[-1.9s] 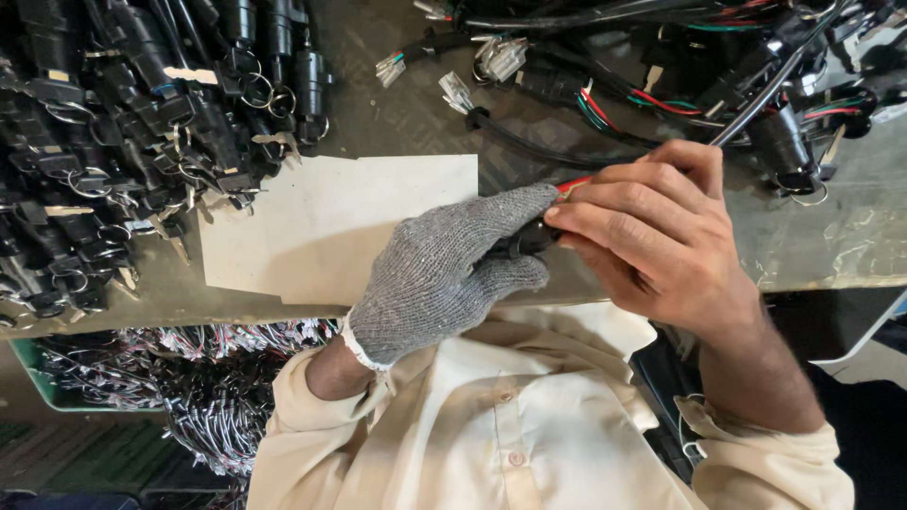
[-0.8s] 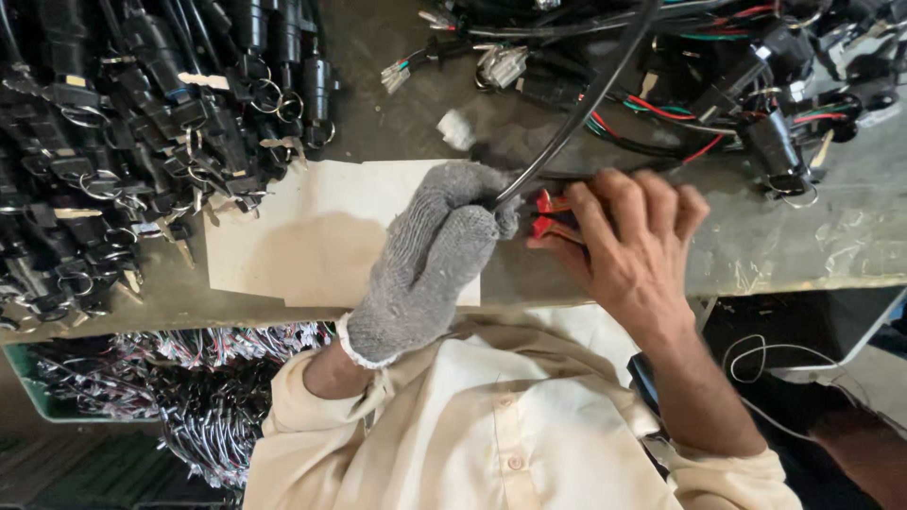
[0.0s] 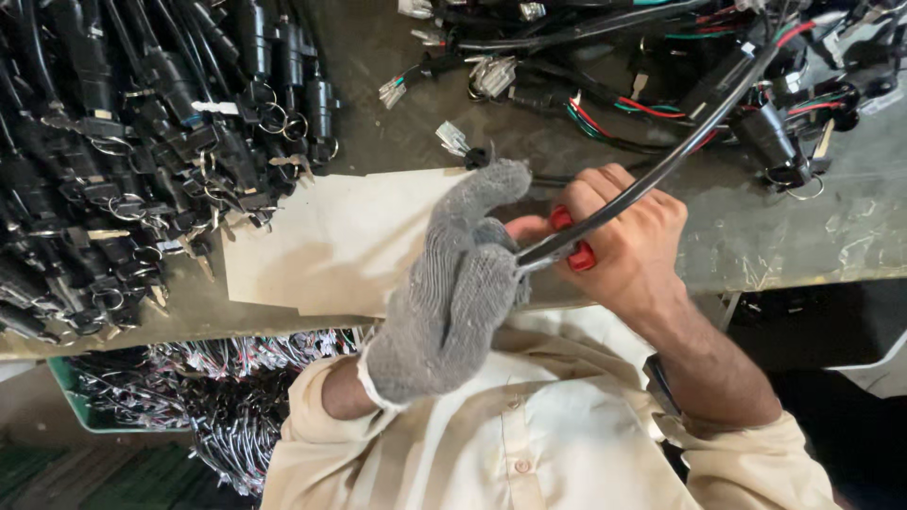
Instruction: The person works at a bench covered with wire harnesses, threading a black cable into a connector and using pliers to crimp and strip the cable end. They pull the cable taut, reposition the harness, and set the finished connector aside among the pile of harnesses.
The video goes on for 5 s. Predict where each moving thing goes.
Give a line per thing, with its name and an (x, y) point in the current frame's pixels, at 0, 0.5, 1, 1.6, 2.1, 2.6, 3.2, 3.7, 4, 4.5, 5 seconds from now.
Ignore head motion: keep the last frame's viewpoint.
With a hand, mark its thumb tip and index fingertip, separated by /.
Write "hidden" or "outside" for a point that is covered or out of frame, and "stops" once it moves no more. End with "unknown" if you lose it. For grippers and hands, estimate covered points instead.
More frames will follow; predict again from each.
red and yellow pliers: (570, 244) (556, 230) (586, 239) (574, 233) (569, 166) (609, 137) stops
black key switch harness: (652, 177) (590, 133) (640, 134) (659, 202) (203, 130) hidden hidden hidden hidden hidden hidden
black key switch harness: hidden hidden hidden hidden hidden hidden (855, 22) (544, 226) (523, 212) (690, 284) (675, 187)
left hand: (510, 260)/(506, 181) (536, 277)/(508, 190) (513, 270)/(523, 203) (544, 312)/(549, 209) (271, 150)/(174, 87) (559, 175)/(548, 93) (684, 177)/(683, 92) (580, 121)/(586, 84) (417, 136)/(491, 153) (641, 306)/(646, 301) (579, 214)/(589, 195)
right hand: (520, 226)/(573, 220) (540, 244)/(541, 203) (575, 247)/(584, 207) (503, 236)/(551, 220) (538, 204)/(582, 129) unknown

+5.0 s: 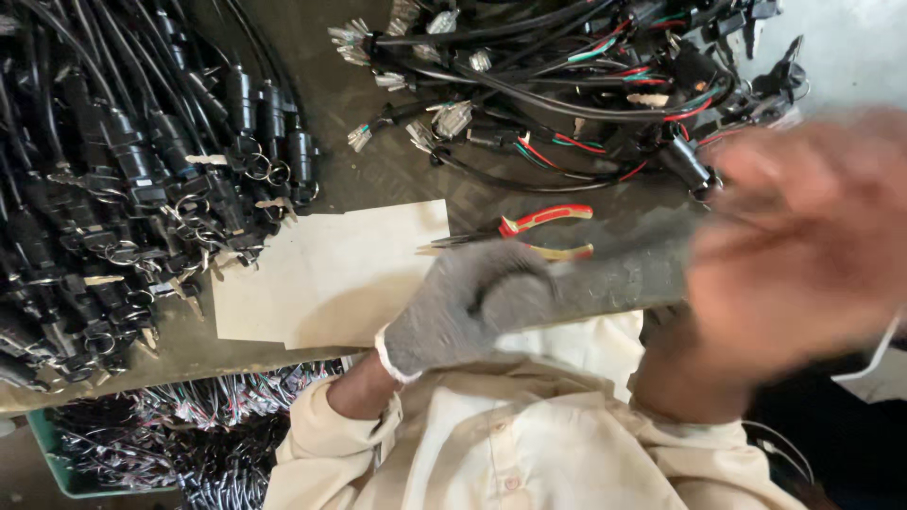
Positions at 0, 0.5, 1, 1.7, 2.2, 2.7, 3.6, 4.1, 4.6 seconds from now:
red and yellow pliers: (516, 235) (516, 235) (516, 235) (516, 235) (516, 235) (512, 236) (534, 247) (531, 258) (519, 264)
black key switch harness: (624, 280) (421, 248) (388, 247) (372, 221) (379, 157) (396, 106) (614, 174) (557, 148) (576, 145)
left hand: (544, 296)/(554, 275) (512, 275)/(496, 238) (528, 291)/(509, 248) (514, 304)/(524, 251) (514, 274)/(515, 257) (447, 237)/(465, 214) (475, 311)/(476, 214) (504, 289)/(465, 215) (485, 276)/(465, 207)
right hand: (857, 250)/(801, 198) (532, 281)/(528, 231) (545, 274)/(531, 228) (518, 286)/(503, 283) (518, 289)/(490, 248) (508, 265)/(534, 207) (498, 239)/(542, 222) (514, 259)/(540, 233) (513, 276)/(518, 242)

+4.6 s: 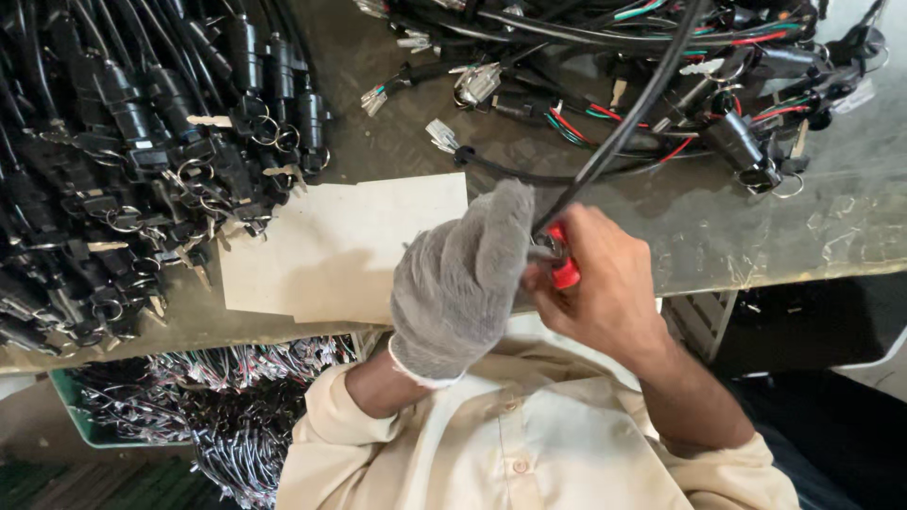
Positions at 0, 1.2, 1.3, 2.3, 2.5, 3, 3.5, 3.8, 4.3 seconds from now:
red and yellow pliers: (558, 255) (579, 203) stops
black key switch harness: hidden outside outside (494, 289) (433, 221) (709, 387) (464, 143) (393, 213) (403, 143)
left hand: (516, 262)/(503, 192) (496, 209)/(455, 133) (522, 215)/(493, 135) (420, 243)/(473, 210) (471, 261)/(495, 225) (645, 412)/(653, 370) (535, 249)/(539, 212) (541, 258)/(526, 211) (553, 262)/(531, 200)
right hand: (542, 262)/(552, 228) (774, 9)/outside outside (511, 302)/(527, 289) (544, 287)/(572, 257) outside/(870, 377) (538, 273)/(519, 239) (559, 254)/(561, 192) (564, 243)/(563, 198)

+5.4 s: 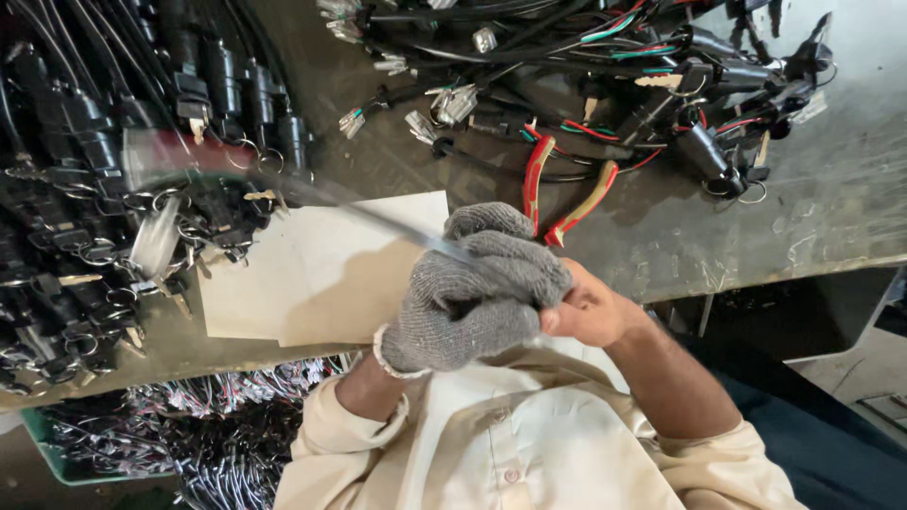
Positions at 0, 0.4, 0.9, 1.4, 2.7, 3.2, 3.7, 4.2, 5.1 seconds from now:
red and yellow pliers: (550, 221) (550, 221) (546, 193) (535, 249) (530, 264) (542, 254) (512, 236) stops
black key switch harness: (390, 227) (432, 123) (545, 124) (637, 193) (573, 148) (626, 209) (130, 105) hidden hidden
black key switch harness: hidden hidden hidden hidden hidden hidden hidden (775, 137) (453, 318)
left hand: (532, 333)/(540, 303) (470, 236)/(489, 201) (467, 258)/(487, 230) (488, 307)/(490, 237) (504, 282)/(486, 206) (501, 309)/(499, 226) (321, 172)/(216, 115) (518, 263)/(503, 189) (374, 294)/(419, 257)
right hand: (546, 327)/(486, 274) (504, 321)/(505, 217) (537, 230)/(568, 164) (502, 248)/(538, 227) (515, 264)/(523, 229) (512, 244)/(529, 219) (538, 143)/(568, 119) (796, 112)/(739, 128) (445, 338)/(456, 315)

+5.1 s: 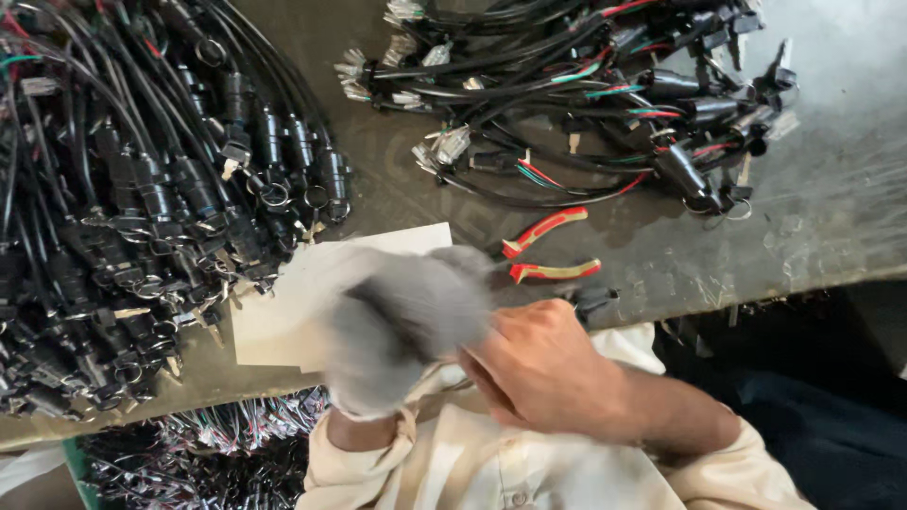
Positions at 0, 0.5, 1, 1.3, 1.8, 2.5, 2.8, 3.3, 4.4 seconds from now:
black key switch harness: (468, 340) (592, 356) (631, 346) (609, 374) (650, 414) (496, 240) (424, 252) (424, 238) (495, 203)
left hand: (394, 315)/(434, 282) (608, 399)/(586, 331) (552, 366)/(551, 346) (541, 402)/(550, 394) (582, 451)/(582, 422) (522, 352)/(542, 321) (532, 320)/(533, 287) (556, 305)/(528, 277) (571, 330)/(538, 255)
right hand: (462, 362)/(472, 339) (799, 381)/(657, 378) (879, 323)/(785, 336) (722, 344)/(657, 324) (772, 385)/(708, 367) (547, 354)/(515, 312) (560, 330)/(542, 283) (568, 308)/(559, 266) (585, 306)/(567, 307)

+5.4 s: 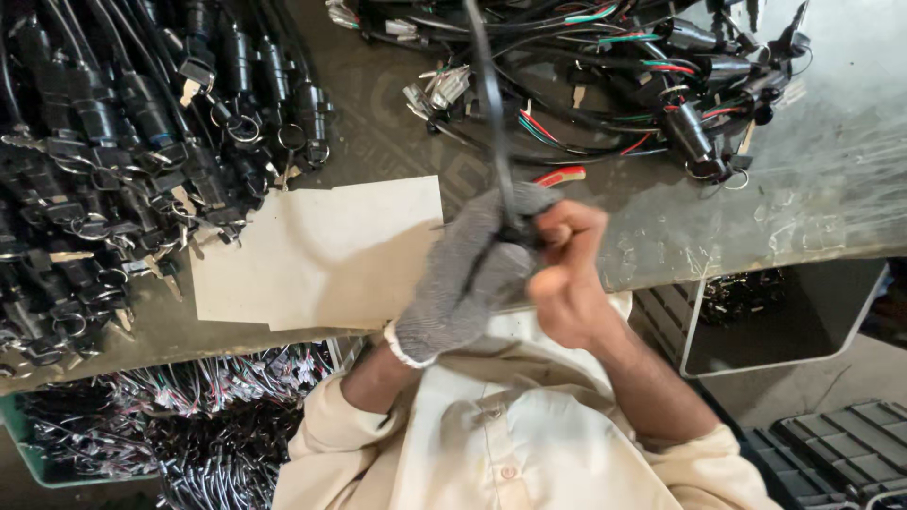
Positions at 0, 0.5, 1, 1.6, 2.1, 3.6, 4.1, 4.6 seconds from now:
red and yellow pliers: (551, 181) (536, 195) (552, 245) (538, 259) (558, 271) (525, 230) stops
black key switch harness: (496, 135) (542, 130) (630, 195) (629, 171) (632, 157) hidden hidden hidden
left hand: (518, 258)/(520, 198) (481, 255)/(498, 228) (495, 299)/(503, 242) (518, 313)/(503, 227) (508, 289)/(508, 229) (359, 203)/(261, 142) (485, 269)/(469, 209) (512, 255)/(511, 193)
right hand: (537, 264)/(552, 204) (526, 226)/(561, 178) (538, 246)/(547, 217) (536, 269)/(534, 233) (544, 268)/(558, 244) (565, 168)/(579, 143) (581, 141)/(604, 119) (568, 134)/(577, 118)

